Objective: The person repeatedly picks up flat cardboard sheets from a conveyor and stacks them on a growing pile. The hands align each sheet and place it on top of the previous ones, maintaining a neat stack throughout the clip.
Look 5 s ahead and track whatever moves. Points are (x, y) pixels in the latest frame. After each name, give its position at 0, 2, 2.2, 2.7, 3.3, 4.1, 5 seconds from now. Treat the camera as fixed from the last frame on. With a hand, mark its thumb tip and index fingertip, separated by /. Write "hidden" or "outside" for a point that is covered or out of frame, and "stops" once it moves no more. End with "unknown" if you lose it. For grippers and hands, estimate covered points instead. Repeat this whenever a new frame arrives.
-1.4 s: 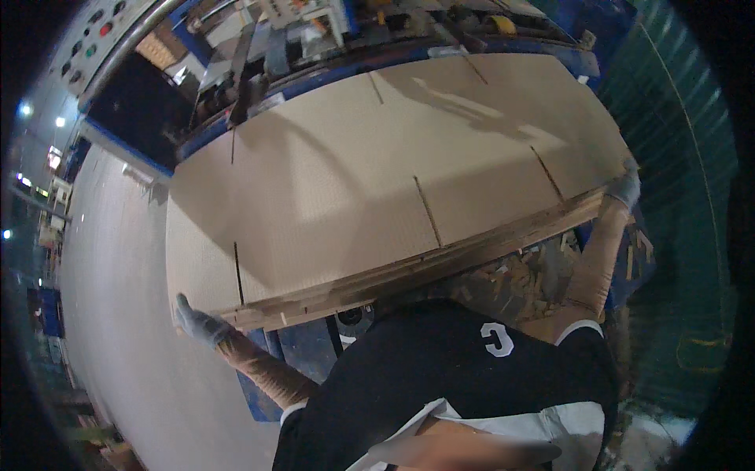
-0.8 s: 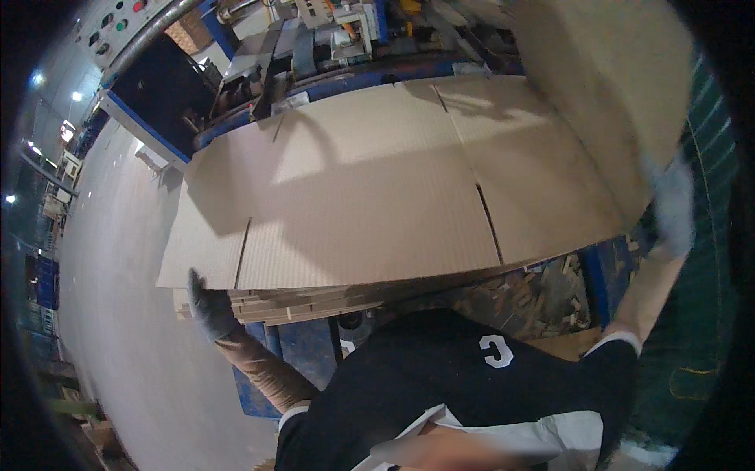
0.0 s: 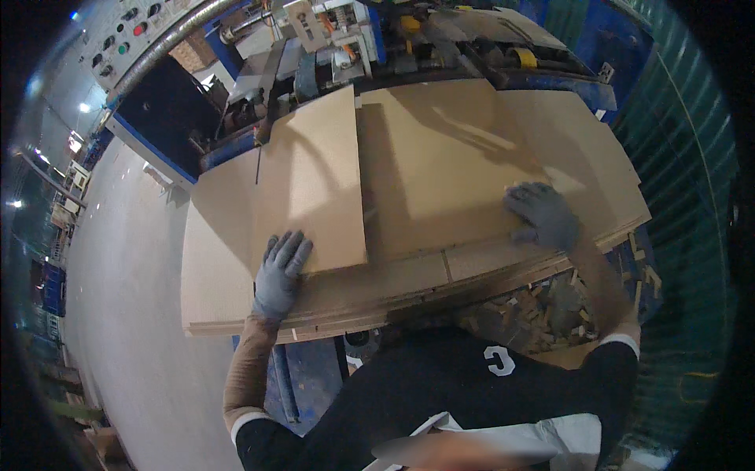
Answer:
flat brown cardboard sheet: (407, 273) (420, 208) (411, 207) (388, 148) (376, 63) hidden hidden
flat brown cardboard sheet: hidden (235, 240) (235, 240) (235, 240) (464, 179) (404, 217) (375, 104)
left hand: (303, 270)/(309, 240) (270, 305)/(265, 282) (325, 302)/(338, 276) (304, 224)/(303, 194) (214, 258)/(195, 260) (341, 311)/(355, 283) (324, 159)/(310, 132)
right hand: (512, 240)/(509, 202) (552, 268)/(550, 255) (511, 288)/(502, 276) (495, 204)/(493, 162) (626, 191)/(636, 194) (492, 301)/(481, 286) (440, 142)/(443, 119)

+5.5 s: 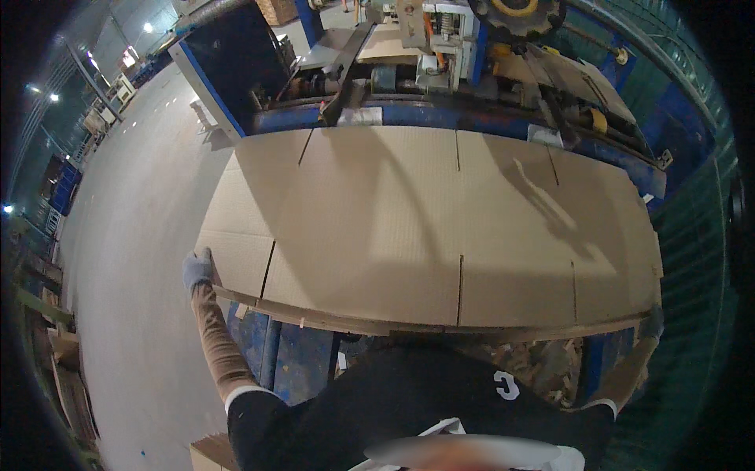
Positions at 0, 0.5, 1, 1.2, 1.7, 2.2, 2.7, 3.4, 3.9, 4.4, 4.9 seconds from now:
flat brown cardboard sheet: (425, 218) (418, 228) (468, 236) (464, 220) (452, 236) (448, 198) (455, 114) hidden hidden hidden hidden
flat brown cardboard sheet: hidden hidden hidden hidden (254, 222) (254, 222) (254, 222) (479, 220) (438, 235) (439, 231) (440, 222)
left hand: (207, 248)/(197, 253) (218, 237)/(215, 238) (207, 265)/(209, 261) (212, 276)/(214, 267) (331, 305)/(353, 287) (319, 259)/(340, 242) (351, 143)/(343, 117) (191, 251)/(188, 249) (225, 261)/(224, 247) (323, 312)/(345, 297) (291, 174)/(292, 183)
right hand: (655, 303)/(657, 300) (654, 274)/(652, 269) (698, 269)/(702, 252) (712, 283)/(717, 259) (516, 348)/(509, 327) (532, 291)/(541, 251) (521, 175)/(529, 170) (656, 292)/(655, 288) (572, 333)/(588, 313) (506, 326)/(507, 302) (574, 215)/(572, 211)

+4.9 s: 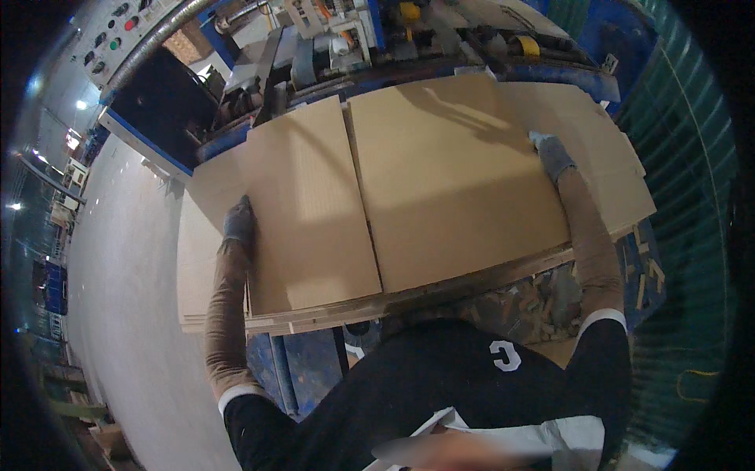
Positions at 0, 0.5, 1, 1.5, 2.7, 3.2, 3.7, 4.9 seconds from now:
flat brown cardboard sheet: (395, 191) (403, 171) (393, 147) (382, 123) hidden hidden hidden hidden
flat brown cardboard sheet: (206, 224) (206, 224) (206, 224) (206, 224) (369, 193) (320, 244) (400, 193) (400, 173)
left hand: (244, 194)/(249, 202) (274, 170)/(266, 174) (322, 249)/(307, 211) (293, 197)/(300, 175) (193, 298)/(189, 306) (225, 285)/(214, 277) (323, 286)/(335, 260) (276, 176)/(261, 176)
right hand: (531, 142)/(528, 138) (542, 145)/(541, 138) (525, 228)/(524, 189) (515, 184)/(508, 157) (648, 173)/(644, 159) (661, 169)/(663, 149) (511, 273)/(496, 257) (521, 132)/(526, 127)

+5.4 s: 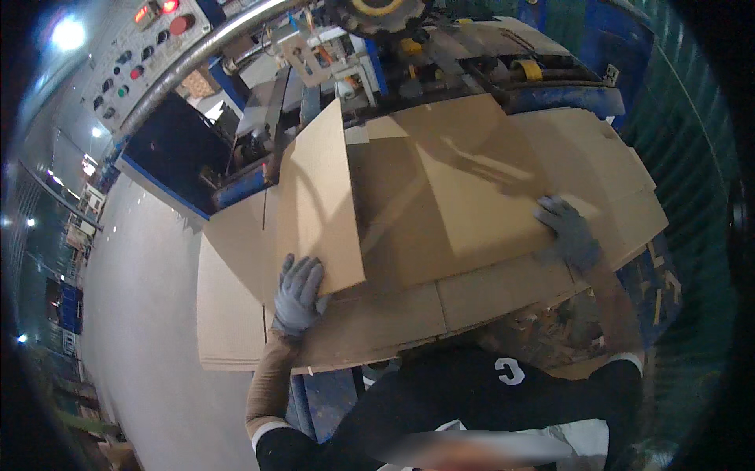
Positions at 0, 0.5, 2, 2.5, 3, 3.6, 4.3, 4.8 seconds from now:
flat brown cardboard sheet: (401, 200) (381, 136) hidden hidden hidden hidden hidden hidden
flat brown cardboard sheet: (419, 309) (419, 309) (418, 241) (395, 182) (388, 98) hidden hidden hidden
flat brown cardboard sheet: hidden hidden (237, 286) (237, 286) (237, 286) (426, 231) (417, 238) (397, 180)
left hand: (332, 288)/(319, 258) (308, 197)/(290, 176) (338, 334)/(346, 307) (312, 257)/(311, 231) (272, 230)/(247, 217) (200, 340)/(190, 334) (346, 335)/(360, 313) (321, 271)/(324, 244)
right hand: (535, 255)/(534, 208) (498, 176)/(504, 156) (522, 312)/(506, 301) (504, 233)/(502, 196) (525, 182)/(532, 164) (639, 214)/(648, 207) (519, 309)/(501, 297) (503, 236)/(501, 197)

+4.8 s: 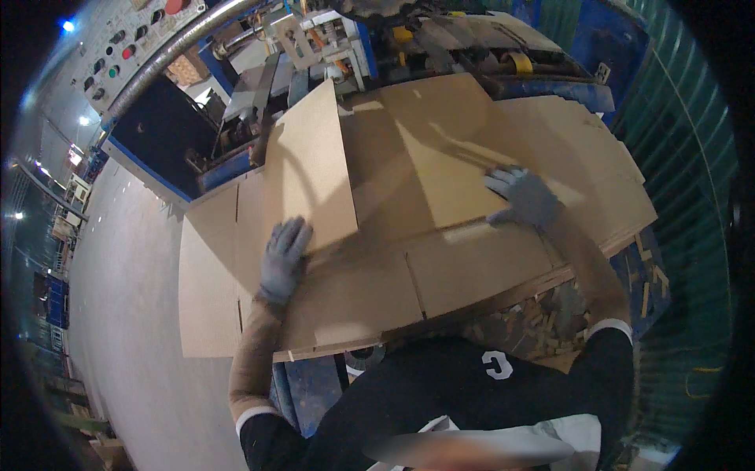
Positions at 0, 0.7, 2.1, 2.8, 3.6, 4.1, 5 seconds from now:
flat brown cardboard sheet: (383, 165) (305, 81) hidden hidden hidden hidden hidden
flat brown cardboard sheet: (395, 277) (412, 206) (407, 226) (403, 210) (386, 177) (370, 94) hidden
flat brown cardboard sheet: hidden hidden (218, 264) (218, 264) (218, 264) (218, 264) (415, 220)
left hand: (306, 255)/(309, 227) (206, 309)/(189, 320) (330, 318)/(345, 295) (266, 214)/(266, 224) (305, 259)/(297, 226) (265, 187)/(240, 173) (199, 320)/(195, 310)
right hand: (490, 222)/(488, 183) (595, 220)/(610, 215) (511, 300)/(496, 285) (533, 160)/(538, 162) (513, 242)/(512, 199) (519, 161)/(529, 149) (644, 191)/(645, 170)

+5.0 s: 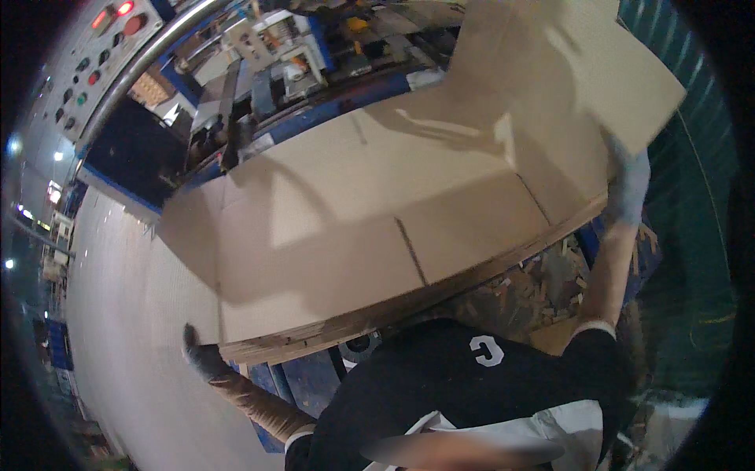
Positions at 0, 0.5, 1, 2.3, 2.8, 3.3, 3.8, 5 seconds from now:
flat brown cardboard sheet: (383, 200) (369, 209) (374, 203) (355, 163) (345, 147) (320, 74) hidden hidden
flat brown cardboard sheet: hidden (194, 273) (194, 273) (194, 273) (194, 273) (194, 273) (357, 207) (368, 211)
left hand: (192, 333)/(187, 324) (307, 321)/(316, 294) (228, 235)/(238, 242) (294, 270)/(282, 236) (260, 231)/(257, 200) (201, 280)/(179, 298) (175, 348)/(174, 344) (313, 316)/(321, 287)
right hand: (614, 143)/(614, 123) (462, 283)/(444, 262) (516, 137)/(521, 139) (506, 199)/(501, 161) (491, 164)/(485, 136) (566, 156)/(572, 146) (586, 158)/(591, 150) (520, 258)/(500, 247)

